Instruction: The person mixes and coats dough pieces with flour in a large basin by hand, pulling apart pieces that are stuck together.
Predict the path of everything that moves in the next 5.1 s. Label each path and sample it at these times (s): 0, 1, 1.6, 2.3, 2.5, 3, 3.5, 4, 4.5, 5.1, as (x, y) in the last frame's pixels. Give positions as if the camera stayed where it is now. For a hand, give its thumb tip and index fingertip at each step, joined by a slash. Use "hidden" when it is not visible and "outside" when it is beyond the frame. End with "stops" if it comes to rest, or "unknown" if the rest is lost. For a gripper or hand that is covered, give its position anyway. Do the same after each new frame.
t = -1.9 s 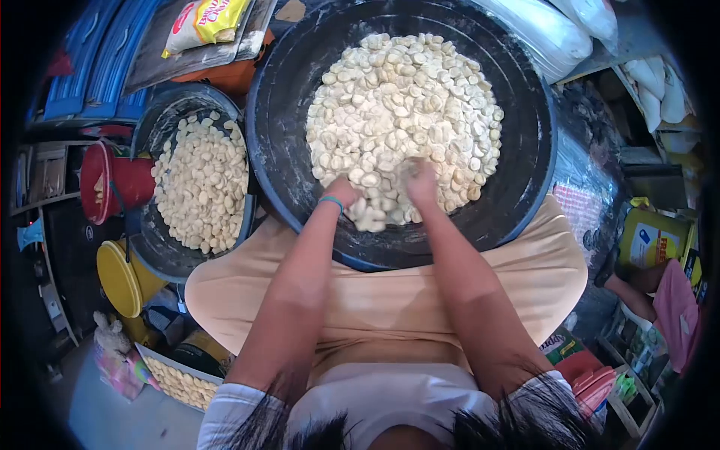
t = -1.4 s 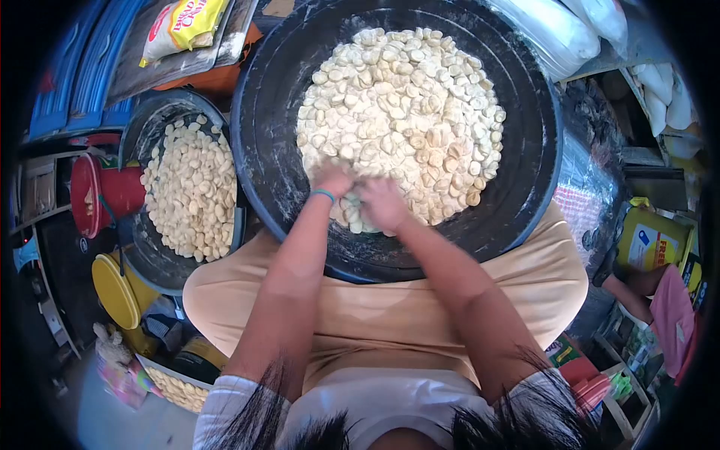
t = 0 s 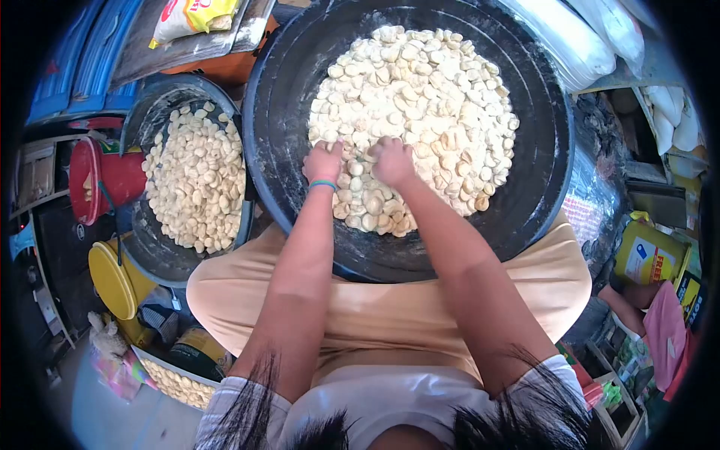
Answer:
clump of floured dough pieces: hidden hidden (381, 158) (362, 162) hidden hidden hidden hidden hidden hidden
left hand: (341, 146)/(327, 146) (379, 165)/(381, 149) (373, 146)/(385, 141) (362, 166)/(366, 150) (351, 165)/(353, 160) (406, 164)/(405, 156) (368, 138)/(371, 145) (370, 140)/(374, 140) (377, 150)/(374, 152) (389, 155)/(386, 152)
right hand: (379, 162)/(372, 155) (394, 172)/(397, 148) (423, 129)/(422, 136) (384, 158)/(388, 142) (413, 148)/(410, 140) (433, 162)/(438, 155) (429, 169)/(420, 158) (423, 161)/(430, 158) (384, 167)/(386, 158) (429, 172)/(429, 164)

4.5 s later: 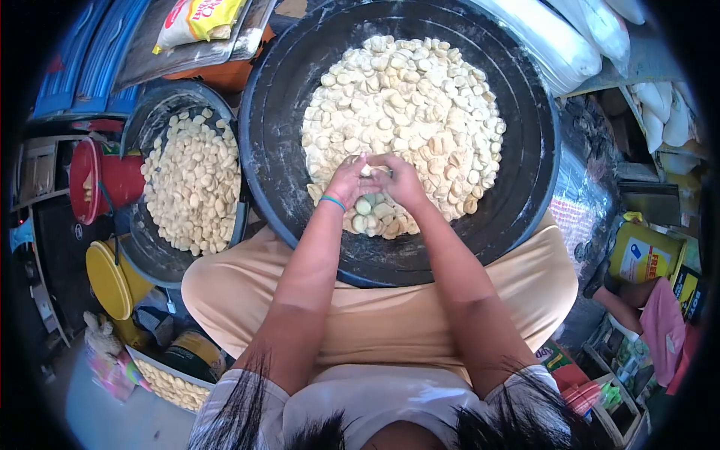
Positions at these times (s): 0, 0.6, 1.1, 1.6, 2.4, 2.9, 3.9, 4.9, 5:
left hand: (366, 154)/(364, 157) (378, 160)/(375, 157) (369, 156)/(370, 149) (415, 166)/(426, 155) (407, 167)/(408, 171) (412, 170)/(423, 158) (362, 158)/(360, 146) (370, 148)/(364, 152) (366, 152)/(357, 152)
right hand: (373, 170)/(375, 162) (417, 175)/(417, 168) (406, 159)/(411, 155) (396, 201)/(394, 189) (403, 182)/(408, 169) (423, 189)/(424, 180) (435, 151)/(436, 143) (374, 207)/(372, 190) (360, 210)/(356, 191)

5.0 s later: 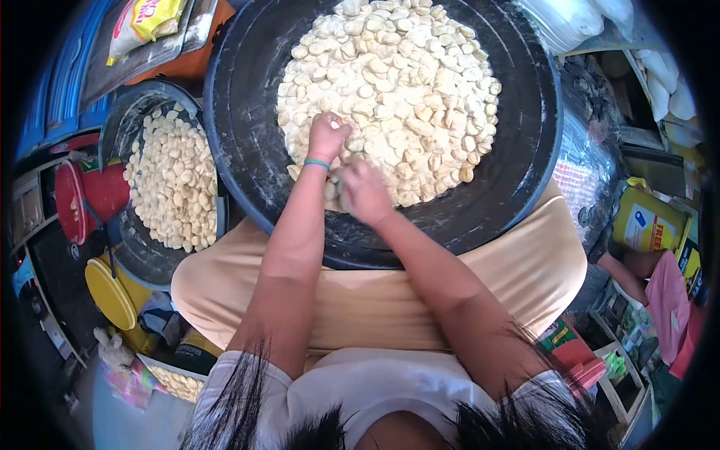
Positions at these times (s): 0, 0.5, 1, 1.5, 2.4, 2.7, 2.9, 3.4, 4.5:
clump of floured dough pieces: hidden hidden hidden hidden hidden (374, 156) (362, 170) (360, 140) hidden
left hand: (347, 125)/(338, 125) (376, 134)/(376, 134) (350, 144)/(352, 128) (352, 183)/(354, 173) (368, 166)/(372, 153) (356, 165)/(351, 159) (353, 160)/(346, 151) (362, 148)/(356, 136) (284, 109)/(288, 110)
right hand: (344, 190)/(337, 170) (362, 173)/(361, 161) (347, 203)/(347, 176) (352, 180)/(354, 165) (435, 133)/(454, 114) (381, 166)/(387, 149) (365, 179)/(366, 160) (371, 132)/(372, 129) (301, 214)/(295, 183)

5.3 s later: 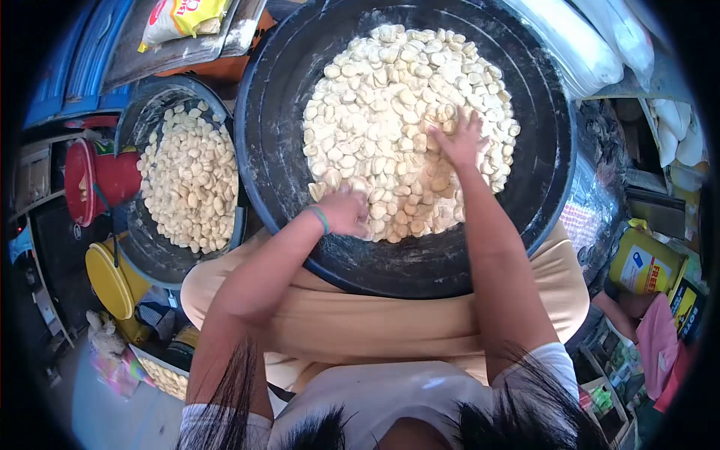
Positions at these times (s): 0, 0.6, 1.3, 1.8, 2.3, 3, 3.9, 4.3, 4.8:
handful of floured dough pieces: hidden hidden hidden hidden hidden hidden (370, 203) (322, 181) (167, 183)
left hand: (363, 240)/(361, 223) (341, 191)/(336, 180) (317, 149)/(322, 143) (321, 138)/(320, 140) (331, 124)/(315, 120) (348, 159)/(339, 160) (356, 217)/(363, 186) (300, 193)/(303, 157) (168, 194)/(158, 186)
right hand: (433, 130)/(463, 109) (404, 160)/(414, 142) (408, 132)/(406, 133) (334, 237)/(328, 213) (340, 234)/(340, 204) (368, 158)/(376, 141) (386, 216)/(378, 197) (324, 200)/(320, 164) (169, 189)/(186, 178)

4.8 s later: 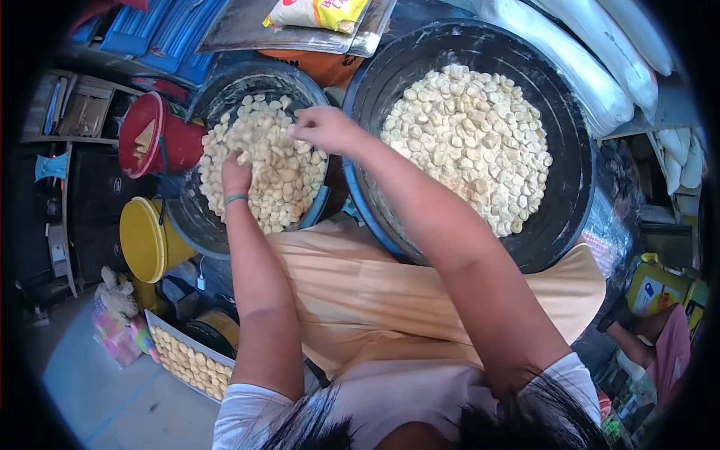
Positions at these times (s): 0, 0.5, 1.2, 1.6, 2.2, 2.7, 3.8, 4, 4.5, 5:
clump of floured dough pieces: hidden hidden hidden hidden hidden hidden (398, 159) (409, 157) (400, 142) hidden
left hand: (251, 161)/(240, 152) (428, 140)/(415, 125) (392, 169)/(389, 156) (380, 162)/(377, 157) (379, 161)/(375, 158) (378, 160)/(375, 158) (392, 164)/(396, 147) (412, 149)/(418, 150) (390, 139)/(398, 133) (389, 144)/(389, 140)
right hand: (290, 138)/(304, 136) (417, 233)/(419, 208) (455, 174)/(468, 158) (420, 183)/(416, 162) (403, 186)/(401, 164) (392, 189)/(388, 172) (417, 157)/(415, 151) (425, 165)/(425, 142) (456, 141)/(453, 129) (384, 192)/(387, 175)

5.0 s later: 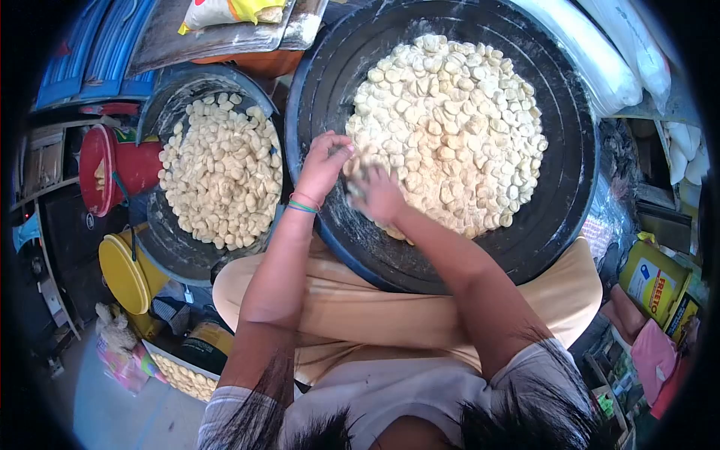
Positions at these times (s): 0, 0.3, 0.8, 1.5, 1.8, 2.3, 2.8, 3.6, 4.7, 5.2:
handful of floured dough pieces: hidden hidden hidden hidden hidden (411, 223) (316, 215) hidden hidden hidden
left hand: (348, 151)/(348, 144) (372, 142)/(359, 135) (401, 212)/(388, 189) (387, 151)/(369, 139) (399, 221)/(386, 184) (400, 219)/(405, 200) (296, 211)/(298, 183) (382, 194)/(386, 172) (395, 199)/(389, 177) (428, 236)/(423, 209)
right hand: (351, 201)/(353, 179) (412, 186)/(407, 160) (427, 226)/(408, 205) (419, 229)/(414, 197) (391, 212)/(400, 181) (422, 236)/(414, 202) (326, 224)/(302, 183) (399, 240)/(391, 219) (448, 180)/(463, 158) (470, 161)/(482, 147)

